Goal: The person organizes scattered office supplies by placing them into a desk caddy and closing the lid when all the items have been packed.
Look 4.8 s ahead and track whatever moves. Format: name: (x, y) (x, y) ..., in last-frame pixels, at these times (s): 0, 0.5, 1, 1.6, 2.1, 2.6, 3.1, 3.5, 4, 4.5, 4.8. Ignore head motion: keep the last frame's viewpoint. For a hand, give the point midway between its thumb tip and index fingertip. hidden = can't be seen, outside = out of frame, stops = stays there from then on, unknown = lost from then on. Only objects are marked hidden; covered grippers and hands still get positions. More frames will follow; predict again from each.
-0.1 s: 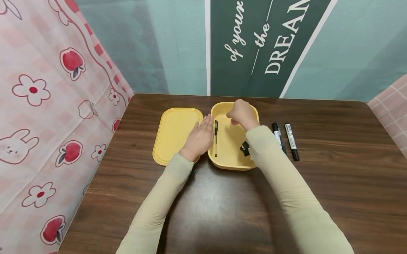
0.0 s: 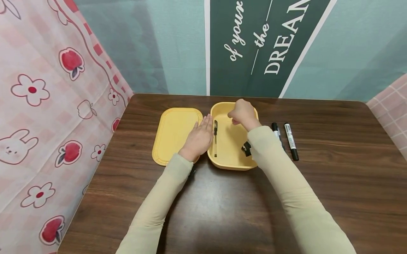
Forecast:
right hand: (239, 116) (248, 114) (257, 115) (267, 117) (285, 124) (297, 129) stops

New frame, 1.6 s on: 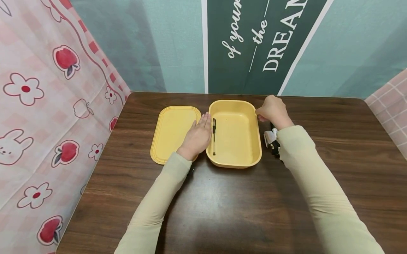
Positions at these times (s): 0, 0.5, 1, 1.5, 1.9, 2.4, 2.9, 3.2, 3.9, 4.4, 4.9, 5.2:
white marker with black cap: (289, 139) (289, 139) (289, 139) (289, 139) (289, 139) (290, 137) (290, 137) (289, 137) (289, 136) (283, 133) (279, 130) (276, 127)
right hand: (265, 115) (284, 121) (296, 127) (299, 129) (297, 130) (296, 129) (295, 129) (295, 129) (296, 129) (290, 127) (286, 122) (283, 118)

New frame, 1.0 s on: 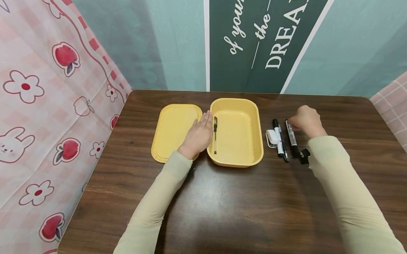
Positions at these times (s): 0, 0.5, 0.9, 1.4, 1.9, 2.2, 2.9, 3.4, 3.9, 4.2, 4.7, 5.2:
white marker with black cap: (292, 138) (292, 138) (292, 138) (293, 135) (293, 134) (293, 135) (292, 134) (286, 131) (282, 127) (279, 124) (269, 117) (255, 118)
right hand: (299, 124) (302, 127) (301, 128) (299, 127) (299, 127) (299, 127) (300, 127) (293, 125) (289, 120) (286, 115) (276, 107) (263, 107)

